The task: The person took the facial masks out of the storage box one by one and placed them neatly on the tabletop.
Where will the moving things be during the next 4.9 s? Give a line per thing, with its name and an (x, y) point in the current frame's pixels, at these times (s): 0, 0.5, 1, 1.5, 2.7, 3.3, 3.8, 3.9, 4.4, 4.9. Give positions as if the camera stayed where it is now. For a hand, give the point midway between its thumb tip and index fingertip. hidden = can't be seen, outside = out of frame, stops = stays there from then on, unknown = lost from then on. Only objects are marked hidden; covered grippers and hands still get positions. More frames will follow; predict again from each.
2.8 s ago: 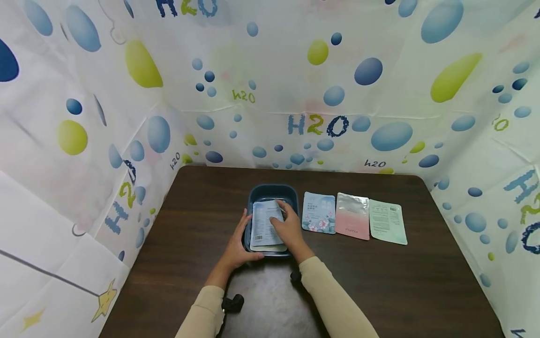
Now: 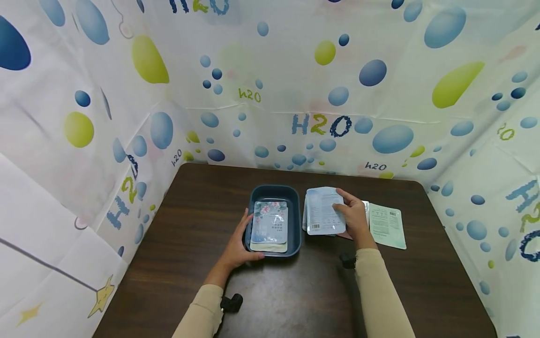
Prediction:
light blue mask packet with printed text: (325, 210) (325, 239) (321, 246) (317, 250) stops
right hand: (328, 197) (323, 221) (320, 233) (319, 237) (328, 219) (324, 192) (310, 180) (304, 180) (283, 185) (275, 195)

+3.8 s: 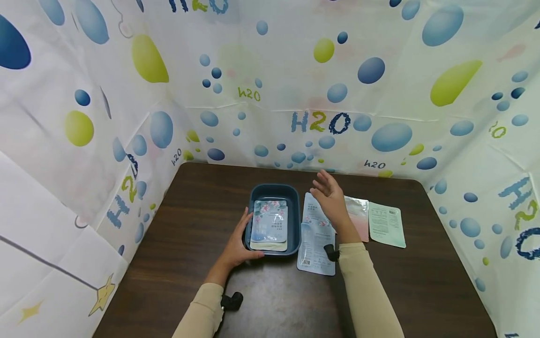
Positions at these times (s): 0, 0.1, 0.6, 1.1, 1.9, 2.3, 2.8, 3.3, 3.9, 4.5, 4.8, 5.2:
blue floral mask packet: (270, 222) (270, 222) (270, 222) (270, 222) (268, 219) (268, 221) (267, 221) (270, 218) (286, 207) (316, 198) (335, 203) (350, 224)
right hand: (309, 179) (304, 179) (282, 184) (275, 194) (269, 202) (265, 204) (265, 203) (268, 199) (287, 188) (319, 179) (338, 183) (350, 204)

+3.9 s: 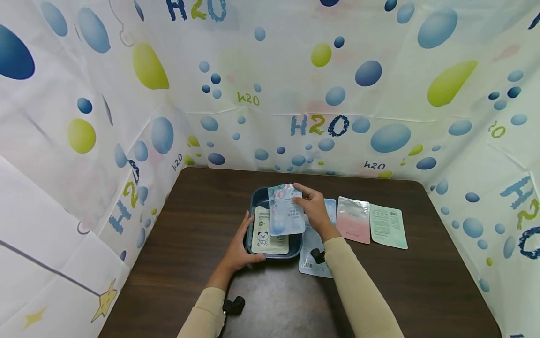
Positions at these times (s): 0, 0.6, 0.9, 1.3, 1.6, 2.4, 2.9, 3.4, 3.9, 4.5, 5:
blue floral mask packet: (286, 209) (316, 201) (335, 205) (351, 226) (354, 245) (355, 252) stops
right hand: (287, 191) (319, 181) (338, 184) (351, 206) (353, 225) (355, 239) (354, 240) (355, 228) (334, 204) (303, 185) (277, 197)

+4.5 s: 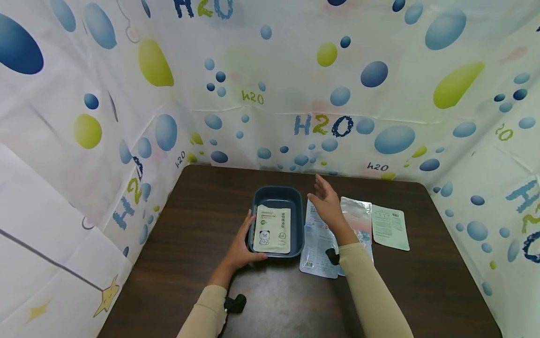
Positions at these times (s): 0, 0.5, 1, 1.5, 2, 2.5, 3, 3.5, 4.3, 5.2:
cream mask packet with cartoon bear: (273, 230) (273, 230) (273, 230) (272, 228) (271, 227) (273, 225) (279, 218) (303, 205) (368, 208) (395, 258)
right hand: (306, 184) (280, 196) (271, 210) (271, 209) (271, 210) (272, 207) (279, 198) (305, 187) (372, 191) (398, 243)

